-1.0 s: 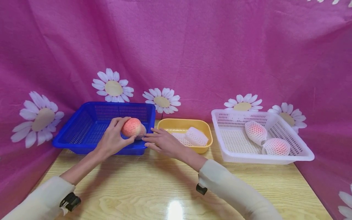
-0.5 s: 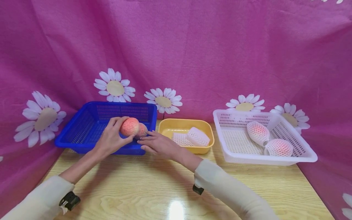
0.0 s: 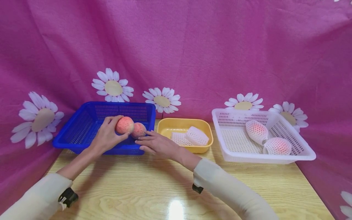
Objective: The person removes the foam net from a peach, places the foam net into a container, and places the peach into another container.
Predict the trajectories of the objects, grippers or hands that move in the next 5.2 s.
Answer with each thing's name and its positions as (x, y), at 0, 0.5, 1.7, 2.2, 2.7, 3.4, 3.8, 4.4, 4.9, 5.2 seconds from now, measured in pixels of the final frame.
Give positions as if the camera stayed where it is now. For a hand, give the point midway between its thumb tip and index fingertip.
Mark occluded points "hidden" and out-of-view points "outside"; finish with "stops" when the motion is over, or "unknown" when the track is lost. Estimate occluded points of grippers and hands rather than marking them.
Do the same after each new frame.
red and yellow peach: (125, 126) (121, 128) (122, 136) stops
left hand: (131, 125) (126, 127) (128, 134) (128, 135) (129, 134) (130, 133) (131, 130) (136, 122) (144, 121) (149, 121)
right hand: (143, 144) (142, 144) (142, 144) (142, 144) (142, 144) (142, 144) (142, 144) (144, 141) (153, 136) (158, 134)

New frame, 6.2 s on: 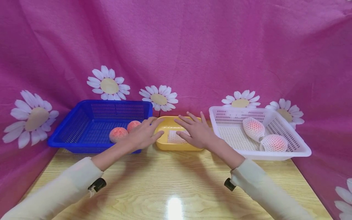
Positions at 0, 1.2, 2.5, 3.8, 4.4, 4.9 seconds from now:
left hand: (167, 124) (193, 129) (216, 139) (235, 147) stops
right hand: (178, 126) (203, 127) (224, 130) (238, 133) (248, 131) (261, 131)

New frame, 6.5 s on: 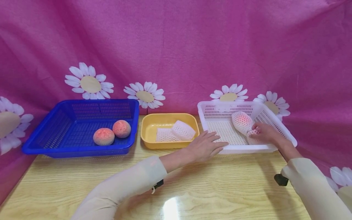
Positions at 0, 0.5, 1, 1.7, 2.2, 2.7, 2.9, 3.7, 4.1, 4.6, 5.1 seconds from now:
peach in white foam net: (255, 136) (256, 134) (257, 132) (255, 127) (255, 124) (257, 122) (256, 122) (245, 123) (241, 122) (234, 127) (226, 129)
white foam net: (255, 136) (256, 134) (257, 132) (255, 127) (255, 124) (257, 122) (256, 122) (245, 123) (241, 122) (234, 127) (226, 129)
right hand: (249, 132) (250, 135) (252, 133) (253, 127) (255, 125) (254, 123) (253, 123) (242, 123) (238, 122) (232, 123) (227, 123)

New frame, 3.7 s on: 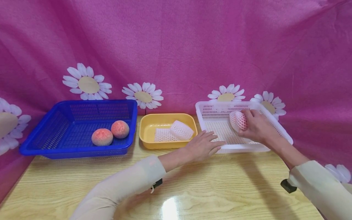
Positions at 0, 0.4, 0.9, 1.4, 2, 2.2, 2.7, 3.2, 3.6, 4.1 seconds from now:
peach in white foam net: (240, 121) (236, 121) (231, 122) (225, 123) (216, 124) (213, 125) (204, 130) (196, 134) (191, 140) (186, 152)
white foam net: (240, 121) (236, 121) (231, 122) (225, 123) (216, 124) (213, 125) (204, 130) (196, 134) (191, 140) (186, 152)
left hand: (223, 144) (223, 144) (219, 140) (211, 134) (202, 131) (199, 131) (192, 130) (184, 131) (179, 134) (174, 139)
right hand: (239, 122) (235, 122) (229, 123) (224, 123) (216, 124) (213, 125) (204, 129) (196, 133) (191, 138) (186, 149)

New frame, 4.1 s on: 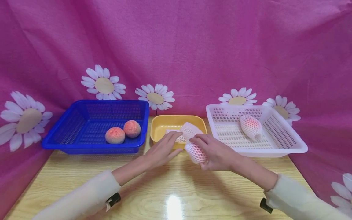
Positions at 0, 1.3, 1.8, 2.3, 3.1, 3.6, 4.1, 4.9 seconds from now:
peach in white foam net: (197, 153) (190, 166) (189, 168) (189, 166) (194, 164) stops
white foam net: (197, 153) (190, 166) (189, 168) (189, 166) (194, 164) stops
left hand: (185, 140) (179, 149) (178, 150) (178, 151) (175, 151) (167, 153) (157, 156) (145, 158)
right hand: (196, 150) (190, 163) (189, 166) (190, 163) (197, 161) (203, 162) (209, 162) (215, 164)

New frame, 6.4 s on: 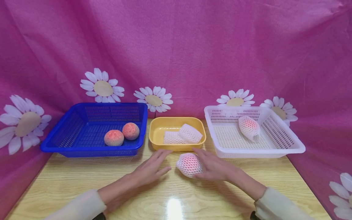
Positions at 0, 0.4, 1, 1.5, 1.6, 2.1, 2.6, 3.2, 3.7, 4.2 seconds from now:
peach in white foam net: (191, 165) (189, 164) (188, 159) (189, 153) (190, 151) (193, 145) (191, 144) (188, 145) (182, 146) (167, 138)
white foam net: (191, 165) (189, 164) (188, 159) (189, 153) (190, 151) (193, 145) (191, 144) (188, 145) (184, 145) (186, 135)
left hand: (174, 157) (178, 156) (181, 152) (182, 147) (182, 145) (182, 141) (184, 140) (185, 145) (182, 145) (172, 138)
right hand: (194, 159) (189, 161) (189, 156) (191, 150) (192, 149) (194, 142) (191, 142) (188, 143) (183, 143) (191, 134)

